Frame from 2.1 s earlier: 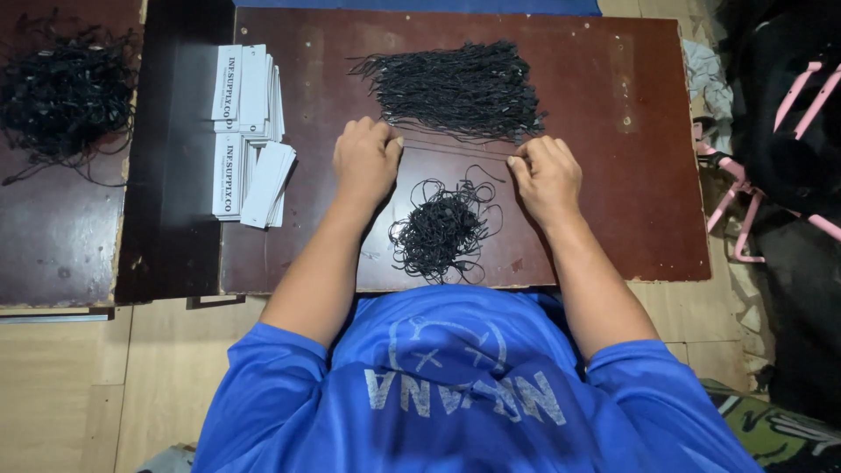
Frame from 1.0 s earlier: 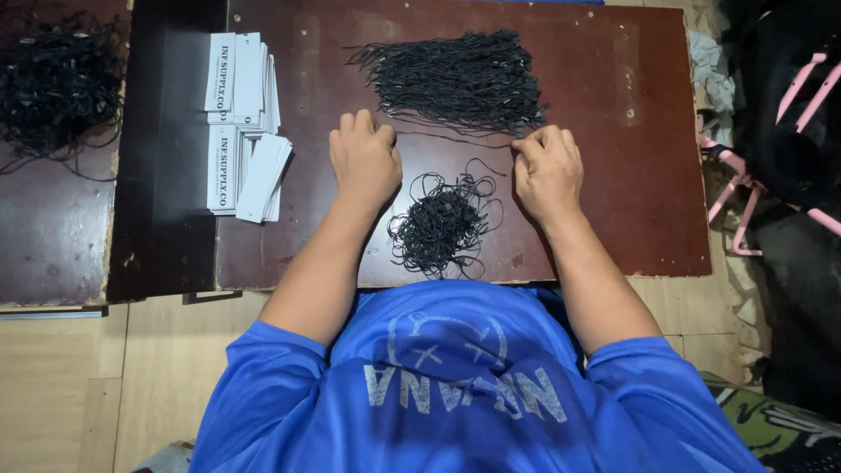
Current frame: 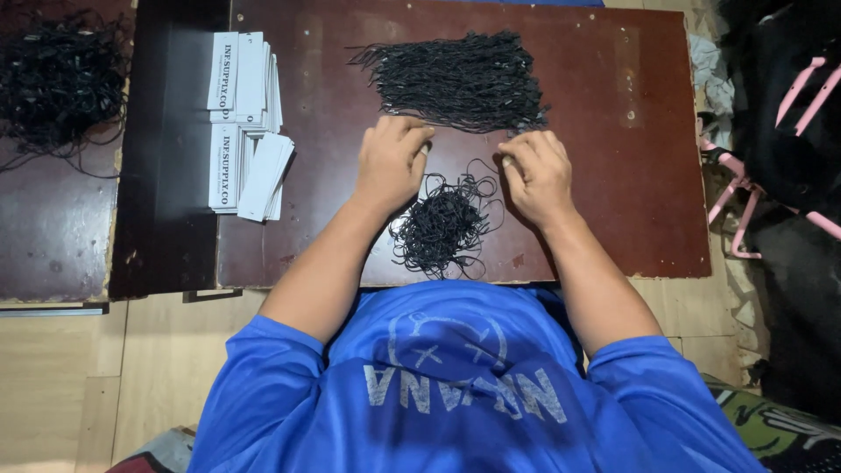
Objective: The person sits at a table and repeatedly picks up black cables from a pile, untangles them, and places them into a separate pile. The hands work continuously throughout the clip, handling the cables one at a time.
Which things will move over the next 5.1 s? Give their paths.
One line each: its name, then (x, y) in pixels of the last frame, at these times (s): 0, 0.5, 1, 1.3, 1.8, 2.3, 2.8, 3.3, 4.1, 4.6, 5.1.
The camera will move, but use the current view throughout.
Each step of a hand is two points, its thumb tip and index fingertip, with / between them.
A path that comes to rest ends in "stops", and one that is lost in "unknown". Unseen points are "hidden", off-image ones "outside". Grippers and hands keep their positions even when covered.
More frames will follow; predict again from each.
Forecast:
thin black cable: hidden hidden hidden hidden hidden hidden (458, 182) (468, 183) (493, 167) (508, 167) (491, 154)
left hand: (422, 146)/(431, 137) (446, 176)/(441, 167) (449, 188)/(457, 179) (442, 170)/(453, 164) (433, 177)/(434, 171) (438, 177)/(433, 172) (451, 176)/(451, 162) (464, 191)/(473, 166) (463, 194)/(466, 195) (448, 216)/(463, 209) (437, 205)/(464, 160)
right hand: (507, 158)/(500, 150) (495, 171)/(488, 167) (483, 180)/(479, 178) (481, 181)/(476, 180) (482, 177)/(478, 175) (470, 196)/(461, 166) (470, 199)/(474, 189) (467, 193)/(463, 186) (524, 151)/(529, 162) (550, 146)/(565, 156) (533, 149)/(551, 153)

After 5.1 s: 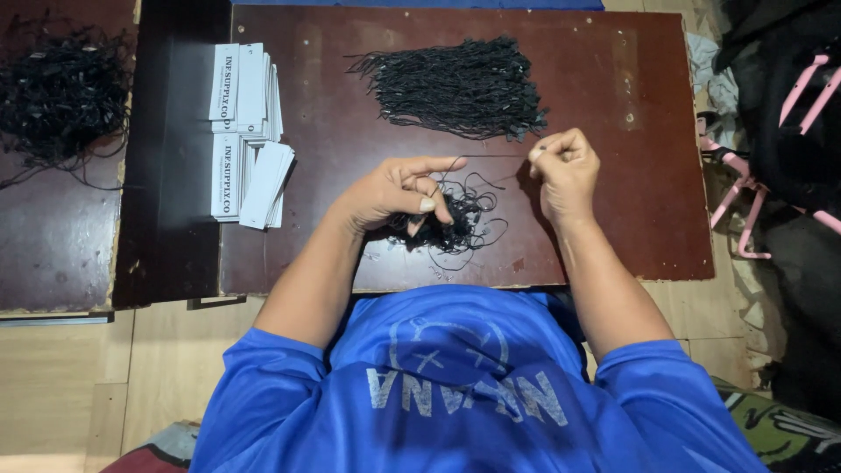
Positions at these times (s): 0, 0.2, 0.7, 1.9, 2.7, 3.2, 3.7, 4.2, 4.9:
thin black cable: (489, 158) (480, 156) (471, 155) (465, 159) (466, 154) (459, 151) (460, 153) (470, 150) (465, 134)
left hand: (434, 209)/(461, 164) (428, 202)/(454, 156) (420, 185)/(444, 143) (427, 165)/(422, 163) (418, 158)/(406, 159) (410, 159)/(399, 157) (404, 151)/(391, 150) (421, 156)/(413, 158) (447, 176)/(440, 143)
right hand: (531, 152)/(548, 156) (520, 155)/(527, 140) (502, 164)/(502, 160) (510, 157)/(507, 151) (526, 156)/(518, 146) (520, 159)/(511, 149) (524, 153)/(516, 132) (537, 153)/(531, 147) (492, 165)/(492, 145)

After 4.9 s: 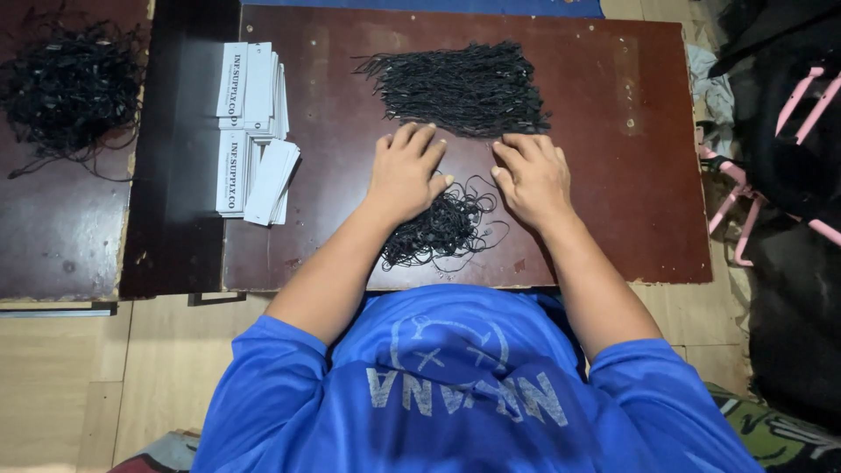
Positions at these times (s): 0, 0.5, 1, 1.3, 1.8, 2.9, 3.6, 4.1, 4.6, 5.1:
thin black cable: hidden hidden hidden hidden (480, 205) (471, 155) (468, 148) stops
small tangle of black cables: (435, 226) (435, 226) (430, 228) (430, 225) (425, 240) (429, 228) stops
left hand: (451, 178)/(444, 145) (450, 175)/(440, 162) (455, 210)/(446, 196) (449, 193)/(449, 188) (488, 224)/(499, 184) (407, 141)/(411, 145) (404, 140)/(400, 141) (398, 149)/(392, 144) (400, 153)/(400, 155) (436, 165)/(437, 150)
right hand: (495, 167)/(496, 148) (502, 166)/(498, 154) (471, 211)/(475, 206) (466, 211)/(480, 214) (487, 191)/(489, 195) (541, 147)/(541, 144) (532, 151)/(532, 145) (526, 151)/(522, 142) (525, 161)/(517, 160) (500, 169)/(496, 155)

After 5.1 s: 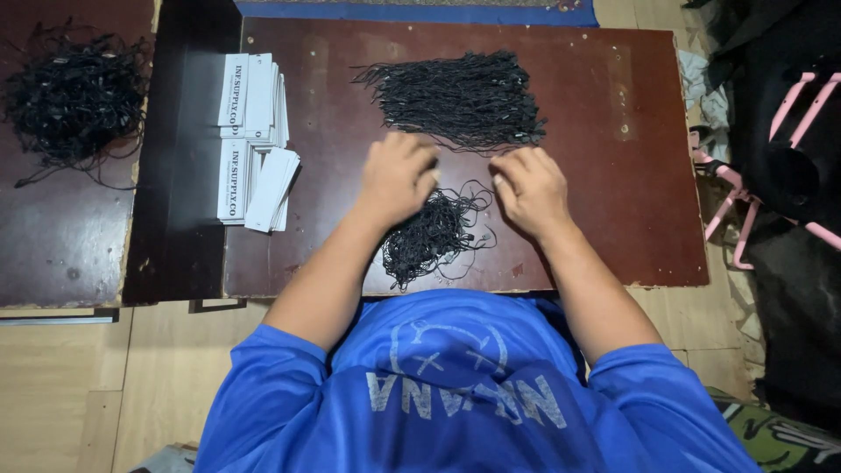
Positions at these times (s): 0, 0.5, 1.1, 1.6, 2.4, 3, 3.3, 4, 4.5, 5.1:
thin black cable: hidden hidden hidden hidden (473, 197) (471, 180) (473, 181) (478, 199) stops
left hand: (435, 172)/(435, 157) (432, 162)/(431, 144) (441, 173)/(430, 168) (436, 180)/(430, 177) (476, 222)/(485, 182) (448, 194)/(451, 202) (434, 198)/(442, 204) (473, 214)/(482, 200) (481, 230)/(493, 193) (473, 210)/(481, 164)
right hand: (498, 175)/(494, 162) (520, 160)/(515, 149) (512, 169)/(506, 158) (464, 214)/(464, 204) (480, 194)/(481, 195) (506, 172)/(496, 169) (510, 170)/(504, 166) (487, 194)/(490, 188) (494, 184)/(492, 190) (500, 183)/(491, 187)

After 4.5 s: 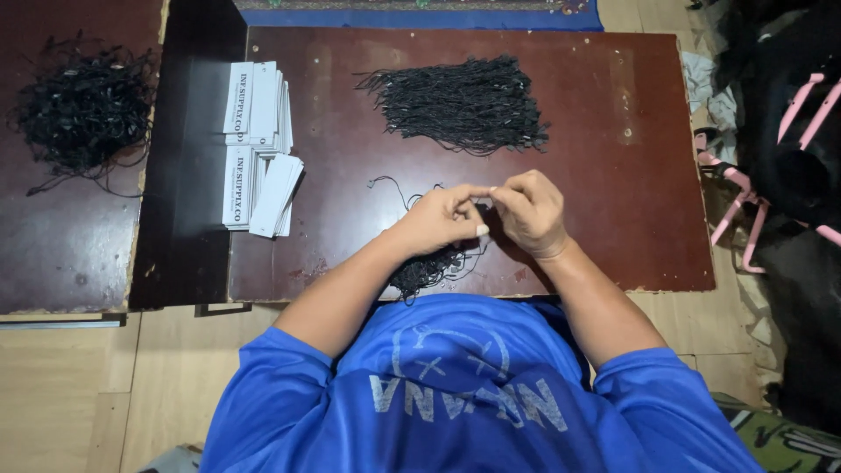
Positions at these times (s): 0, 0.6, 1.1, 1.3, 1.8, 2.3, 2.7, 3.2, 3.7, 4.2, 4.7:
thin black cable: (486, 204) (484, 204) (484, 206) (484, 183) (464, 161) (461, 159) (460, 160) (465, 156) (458, 151) hidden hidden
left hand: (484, 233)/(495, 195) (476, 213)/(483, 167) (484, 236)/(486, 239) (460, 199)/(468, 207) (413, 161)/(405, 159) (394, 160)/(393, 157) (398, 167)/(398, 168) (433, 172)/(434, 161) (418, 149)/(426, 140) (380, 191)/(370, 178) (419, 171)/(410, 171)
right hand: (496, 187)/(494, 193) (502, 186)/(493, 190) (496, 180)/(490, 186) (520, 170)/(512, 163) (516, 165)/(514, 160) (532, 164)/(521, 163) (525, 168)/(516, 163) (510, 173)/(503, 162) (498, 174)/(495, 161) (503, 171)/(501, 163) (503, 173)/(500, 166)

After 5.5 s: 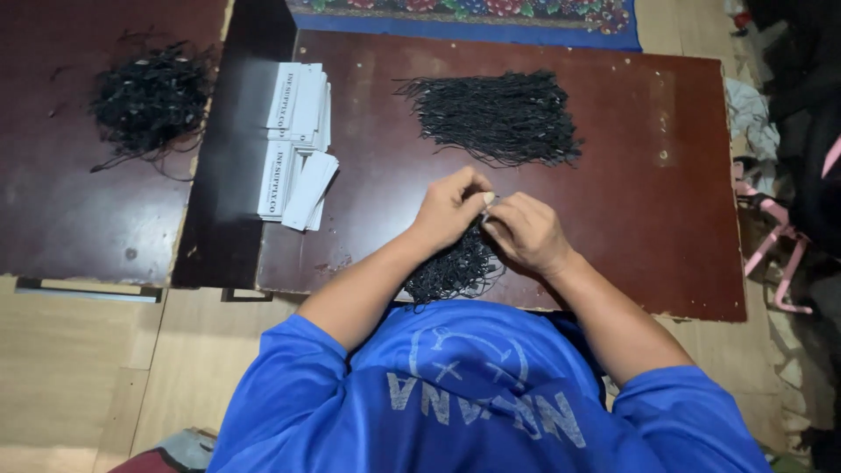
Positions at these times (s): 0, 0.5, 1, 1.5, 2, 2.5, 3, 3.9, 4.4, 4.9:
thin black cable: (489, 208) (494, 211) (509, 185) (494, 170) (493, 169) (494, 169) (498, 168) (500, 157) hidden hidden
left hand: (491, 197)/(489, 192) (493, 201)/(509, 185) (484, 189)/(490, 191) (434, 164)/(424, 166) (419, 163)/(420, 157) (429, 178)/(430, 177) (462, 182)/(468, 170) (473, 188)/(460, 186) (475, 196)/(466, 190) (490, 215)/(496, 191)
right hand: (484, 221)/(487, 213) (496, 212)/(499, 212) (538, 188)/(536, 180) (556, 176)/(555, 169) (569, 175)/(563, 167) (560, 184)/(552, 183) (540, 183)/(534, 176) (548, 180)/(542, 172) (539, 186)/(531, 180) (495, 216)/(497, 205)

